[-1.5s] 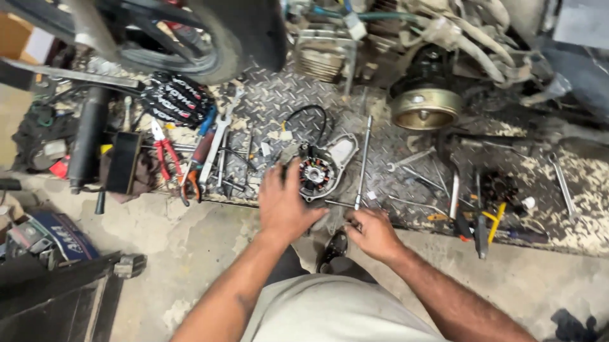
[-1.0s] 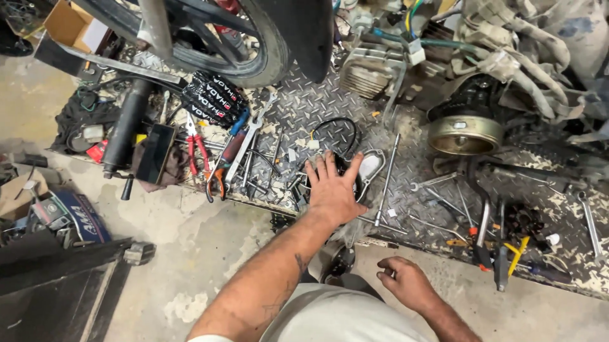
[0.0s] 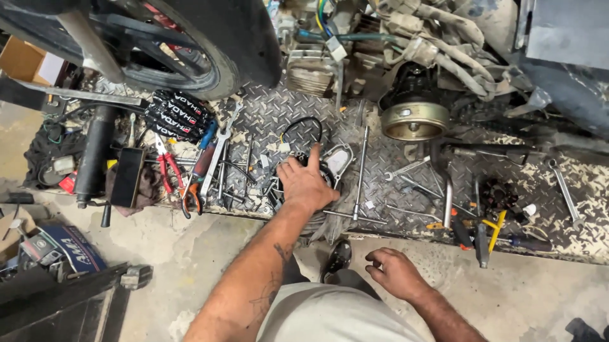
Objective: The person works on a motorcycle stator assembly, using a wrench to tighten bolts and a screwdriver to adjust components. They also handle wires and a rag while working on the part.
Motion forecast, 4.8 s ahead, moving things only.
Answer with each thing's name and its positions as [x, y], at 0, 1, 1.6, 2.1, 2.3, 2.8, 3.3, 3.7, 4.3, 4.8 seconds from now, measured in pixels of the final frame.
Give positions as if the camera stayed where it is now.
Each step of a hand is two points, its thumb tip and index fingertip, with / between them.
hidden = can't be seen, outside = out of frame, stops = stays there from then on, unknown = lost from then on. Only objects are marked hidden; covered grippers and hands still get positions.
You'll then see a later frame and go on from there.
metal stator cover with coils and wire: [316, 175] [191, 184] [200, 190] [287, 168] [308, 168] [327, 165] [321, 171] stops
dirty grey rag: [324, 224] [324, 224] [285, 170] [307, 194] [307, 194] [307, 194] [307, 194] [299, 209] [290, 206] [291, 205]
small thin dark hex key: hidden hidden hidden hidden hidden [375, 227] [375, 239] [332, 235] [315, 236] [319, 230]
left hand: [340, 198]/[316, 144] [219, 206]/[173, 145] [215, 214]/[175, 148] [305, 197]/[278, 139] [327, 192]/[304, 139] [344, 195]/[334, 138] [293, 200]/[271, 188] [294, 231]/[281, 230] [309, 230]/[301, 218] [289, 221]/[288, 218]
right hand: [368, 269]/[369, 259] [332, 198]/[339, 195] [295, 193]/[289, 185] [345, 202]/[354, 195] [358, 204]/[367, 196] [366, 231]/[375, 220] [371, 249]/[375, 238] [335, 243]/[340, 233] [312, 243]/[316, 236] [323, 241]/[329, 235]

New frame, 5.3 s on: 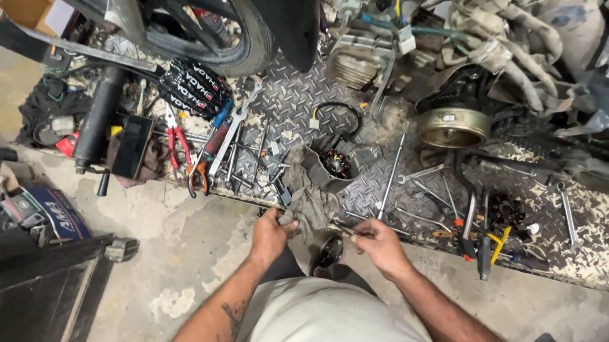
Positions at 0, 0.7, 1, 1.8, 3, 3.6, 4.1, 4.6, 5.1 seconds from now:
metal stator cover with coils and wire: [335, 164] [335, 162] [335, 163] [322, 171] [306, 193] [302, 190] [302, 190] [300, 197] [304, 196]
dirty grey rag: [308, 199] [317, 209] stops
small thin dark hex key: [346, 229] [380, 249] [380, 254] [385, 258] [335, 213] [311, 221] [323, 217] [305, 173] hidden
left hand: [300, 227]/[291, 220] [319, 159]/[306, 163] [323, 157]/[318, 166] [296, 187]/[287, 180] [293, 218]/[266, 192] [306, 230]/[308, 212] [314, 226]/[316, 222] [283, 205]/[274, 190] [292, 190]/[281, 171]
right hand: [352, 239]/[356, 229] [385, 256]/[388, 253] [385, 262]/[388, 259] [391, 265]/[393, 263] [331, 218]/[328, 207] [316, 225]/[313, 215] [323, 221]/[321, 210] [306, 179]/[300, 173] [301, 173]/[298, 167]

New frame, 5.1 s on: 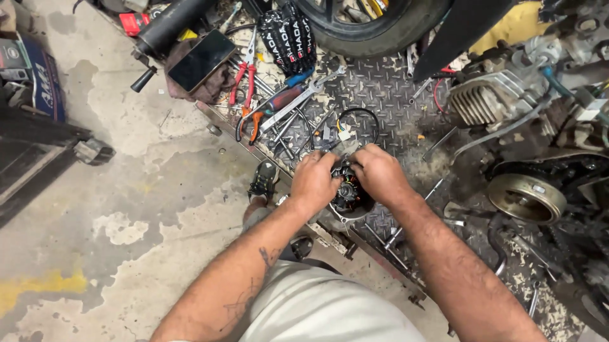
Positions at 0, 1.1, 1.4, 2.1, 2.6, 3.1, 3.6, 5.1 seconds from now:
left hand: [343, 182]/[340, 160] [354, 169]/[346, 154] [356, 169]/[345, 159] [353, 170]/[342, 161] [353, 170]/[343, 161] [344, 166]/[340, 160] [346, 171]/[341, 160] [359, 178]/[347, 163]
right hand: [352, 170]/[352, 163] [368, 177]/[366, 167] [367, 176]/[366, 168] [349, 167]/[354, 164] [353, 164]/[362, 163] [348, 158]/[353, 164] [349, 173]/[354, 176] [467, 194]/[457, 182]

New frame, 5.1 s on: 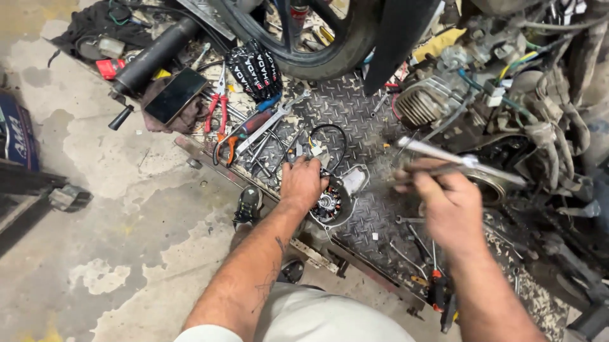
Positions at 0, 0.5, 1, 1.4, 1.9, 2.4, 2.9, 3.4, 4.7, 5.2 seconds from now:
T-handle socket wrench: [438, 169] [380, 156] [370, 155] [371, 159] [369, 163] [364, 166] [364, 164] [369, 160] [366, 159] [360, 150]
right hand: [418, 178]/[409, 169] [373, 155]/[369, 152] [360, 159]/[358, 150] [345, 157]/[338, 150] [345, 170]/[340, 161] [342, 169]/[333, 161] [347, 170]/[333, 160] [343, 165]/[341, 154] [364, 139]/[386, 149] [361, 137]/[369, 133]

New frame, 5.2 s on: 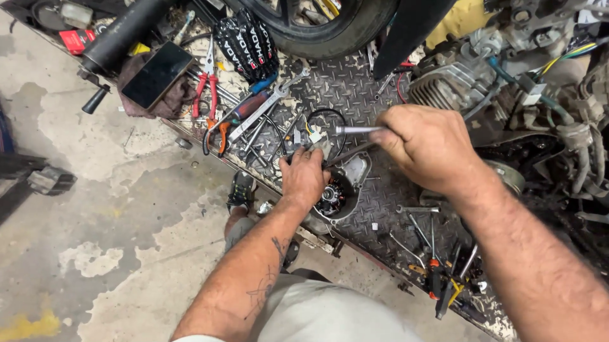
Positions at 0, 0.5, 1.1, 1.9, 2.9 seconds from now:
dirty grey rag: [321, 147] [321, 147] [321, 147] [321, 147] [299, 233]
T-handle socket wrench: [367, 145] [375, 149] [375, 149] [505, 257] [389, 205]
left hand: [329, 177]/[321, 164] [329, 176]/[321, 165] [332, 178]/[326, 167] [338, 186]/[326, 153] [303, 221]/[309, 226]
right hand: [372, 136]/[380, 130] [379, 130]/[389, 147] [385, 117]/[372, 99] [498, 260]/[482, 222] [363, 253]/[362, 236]

